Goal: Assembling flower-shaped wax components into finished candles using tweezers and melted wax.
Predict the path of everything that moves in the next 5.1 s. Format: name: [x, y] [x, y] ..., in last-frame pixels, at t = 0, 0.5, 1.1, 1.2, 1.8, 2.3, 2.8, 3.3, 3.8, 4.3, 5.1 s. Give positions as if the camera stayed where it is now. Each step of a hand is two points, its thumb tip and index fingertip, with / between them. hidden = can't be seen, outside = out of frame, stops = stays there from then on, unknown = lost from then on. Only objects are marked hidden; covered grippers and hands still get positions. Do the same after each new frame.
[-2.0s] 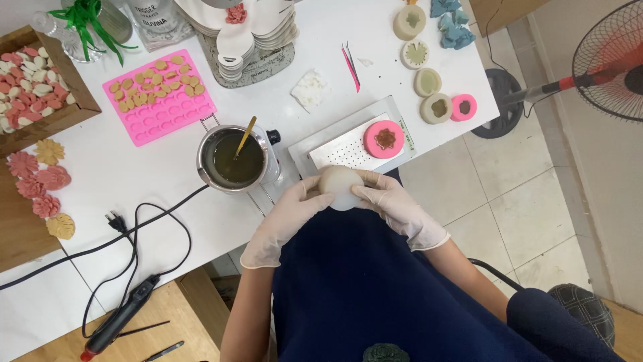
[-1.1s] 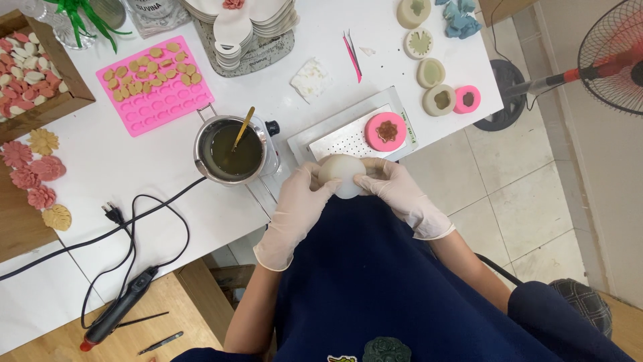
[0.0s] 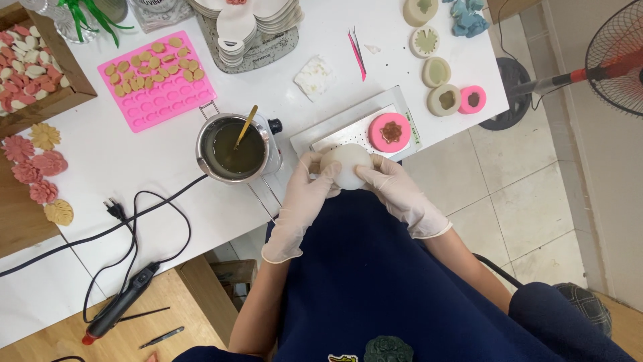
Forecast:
round translucent white silicone mold: [348, 166] [345, 164] [350, 168] [351, 169] [352, 183] [347, 178] [347, 167] [348, 153] [351, 150] [353, 152] [357, 153]
left hand: [337, 165]/[332, 158] [341, 185]/[327, 153] [351, 185]/[337, 156] [351, 186]/[339, 156] [351, 197]/[344, 169] [343, 187]/[340, 161] [343, 175]/[334, 148] [347, 157]/[337, 141] [351, 153]/[344, 137] [350, 157]/[342, 142] [354, 156]/[346, 136]
right hand: [361, 168]/[353, 161] [352, 180]/[355, 159] [369, 179]/[354, 154] [394, 149]/[350, 153] [377, 184]/[360, 169] [369, 184]/[359, 171] [361, 177]/[362, 169] [357, 160]/[364, 157] [356, 156]/[370, 148] [357, 159]/[366, 139] [359, 160]/[367, 141]

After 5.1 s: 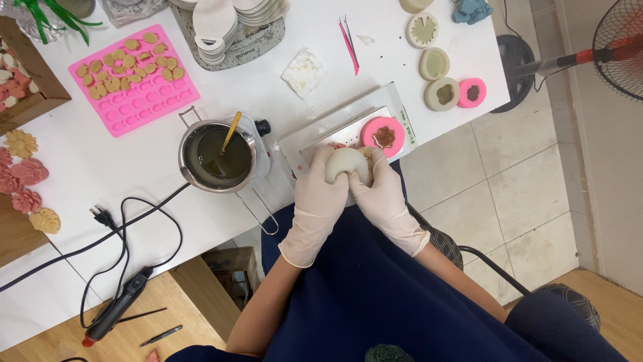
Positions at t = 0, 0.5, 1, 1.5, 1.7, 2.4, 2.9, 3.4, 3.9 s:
round translucent white silicone mold: [348, 166] [353, 166] [330, 217] [296, 236] [276, 230] [263, 227] [269, 227] [286, 218] [290, 216]
coral pink wax flower: hidden [342, 146] [335, 159] stops
left hand: [344, 170]/[336, 149] [349, 170]/[340, 148] [328, 219]/[315, 194] [295, 243]/[298, 236] [285, 240]/[267, 235] [301, 225]/[252, 231] [303, 222]/[249, 204] [296, 216]/[268, 215] [301, 215]/[270, 204]
right hand: [350, 173]/[359, 151] [355, 171]/[365, 153] [336, 230]/[335, 201] [323, 254]/[315, 238] [347, 221]/[350, 204] [333, 200]/[321, 189] [327, 230]/[323, 223] [290, 245]/[298, 235] [295, 241]/[298, 234]

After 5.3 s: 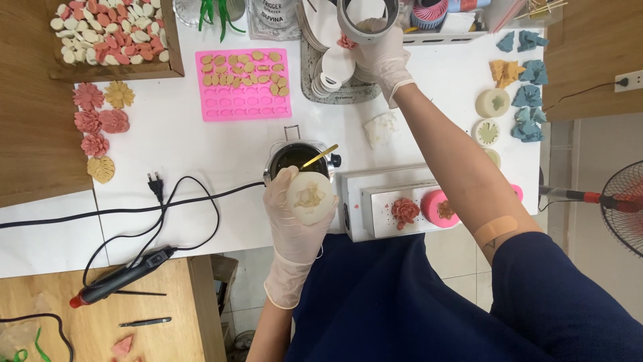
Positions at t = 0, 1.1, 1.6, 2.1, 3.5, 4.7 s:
round translucent white silicone mold: [309, 197] [372, 209] [388, 221] [383, 222] [284, 193] [332, 171]
left hand: [335, 203]/[289, 172] [371, 232]/[352, 181] [360, 224]/[358, 207] [362, 219]/[361, 205] [287, 209]/[272, 170] [313, 182]/[295, 170]
right hand: [348, 38]/[358, 33] [392, 238]/[386, 218] [385, 253]/[392, 237] [376, 246]/[389, 237] [348, 16]/[378, 5] [362, 176]/[365, 152]

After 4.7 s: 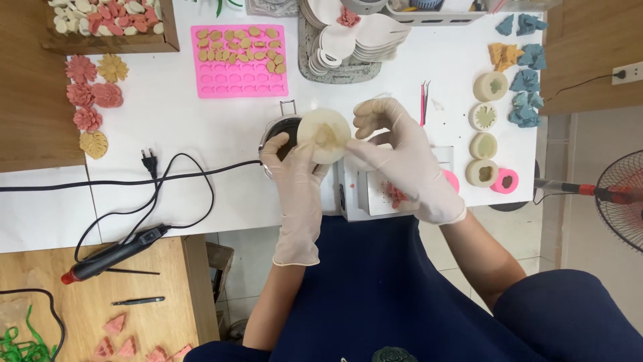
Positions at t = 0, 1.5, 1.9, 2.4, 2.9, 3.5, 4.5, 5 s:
round translucent white silicone mold: [323, 136] [336, 165] [335, 160] [338, 151] [346, 133] [319, 139] [282, 127] [271, 153]
left hand: [304, 144]/[288, 134] [312, 152]/[319, 159] [306, 156]/[315, 161] [320, 148]/[318, 144] [338, 133]/[328, 124] [312, 147]/[302, 139] [267, 115]/[259, 116] [242, 142]/[240, 148]
right hand: [352, 139]/[355, 117] [329, 176]/[337, 159] [328, 167]/[336, 152] [329, 158]/[340, 142] [340, 140]/[346, 132] [314, 157]/[319, 140] [368, 81]/[367, 78] [350, 14]/[363, 17]

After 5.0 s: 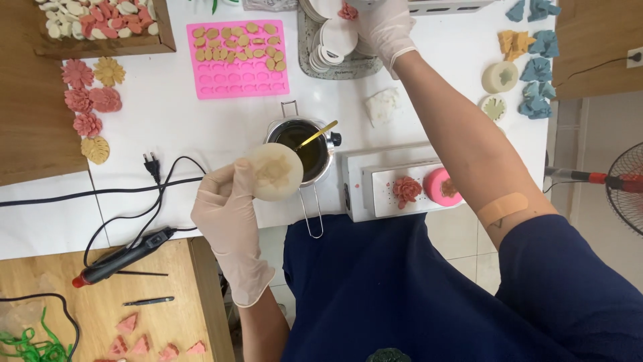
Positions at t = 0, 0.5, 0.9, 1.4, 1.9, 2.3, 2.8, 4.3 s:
round translucent white silicone mold: [273, 171] [295, 157] [348, 164] [372, 169] [367, 176] [360, 167] [354, 160] [365, 158]
left hand: [242, 163]/[241, 166] [258, 150]/[263, 145] [320, 150]/[324, 141] [345, 155]/[342, 145] [338, 155]/[331, 155] [339, 161]/[327, 169] [347, 159]/[326, 175] [337, 153]/[338, 130]
right hand: [352, 4]/[366, 7] [363, 10]/[373, 16] [421, 122]/[419, 116] [374, 189]/[378, 176] [367, 188]/[374, 176] [357, 181]/[356, 164] [344, 179]/[350, 159] [421, 192]/[426, 182]

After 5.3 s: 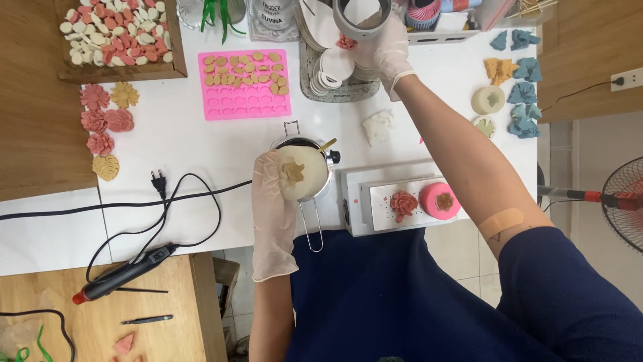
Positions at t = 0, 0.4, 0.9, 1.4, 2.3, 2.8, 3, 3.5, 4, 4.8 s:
round translucent white silicone mold: [300, 172] [299, 169] [326, 170] [343, 177] [304, 190] [346, 209] [361, 218] [362, 218] [359, 218] [355, 220]
left hand: [267, 160]/[282, 155] [271, 157]/[284, 151] [322, 166]/[314, 146] [335, 171]/[327, 156] [292, 184]/[285, 168] [341, 198]/[335, 183] [363, 207]/[354, 193] [362, 206]/[357, 195] [357, 207]/[350, 194] [355, 209]/[347, 195]
right hand: [346, 48]/[360, 36] [343, 43]/[367, 25] [387, 90]/[385, 80] [401, 194]/[406, 182] [348, 207]/[348, 190] [430, 219]/[439, 216] [417, 224]/[426, 221] [405, 223]/[422, 221] [401, 220]/[411, 220] [402, 208]/[413, 205]

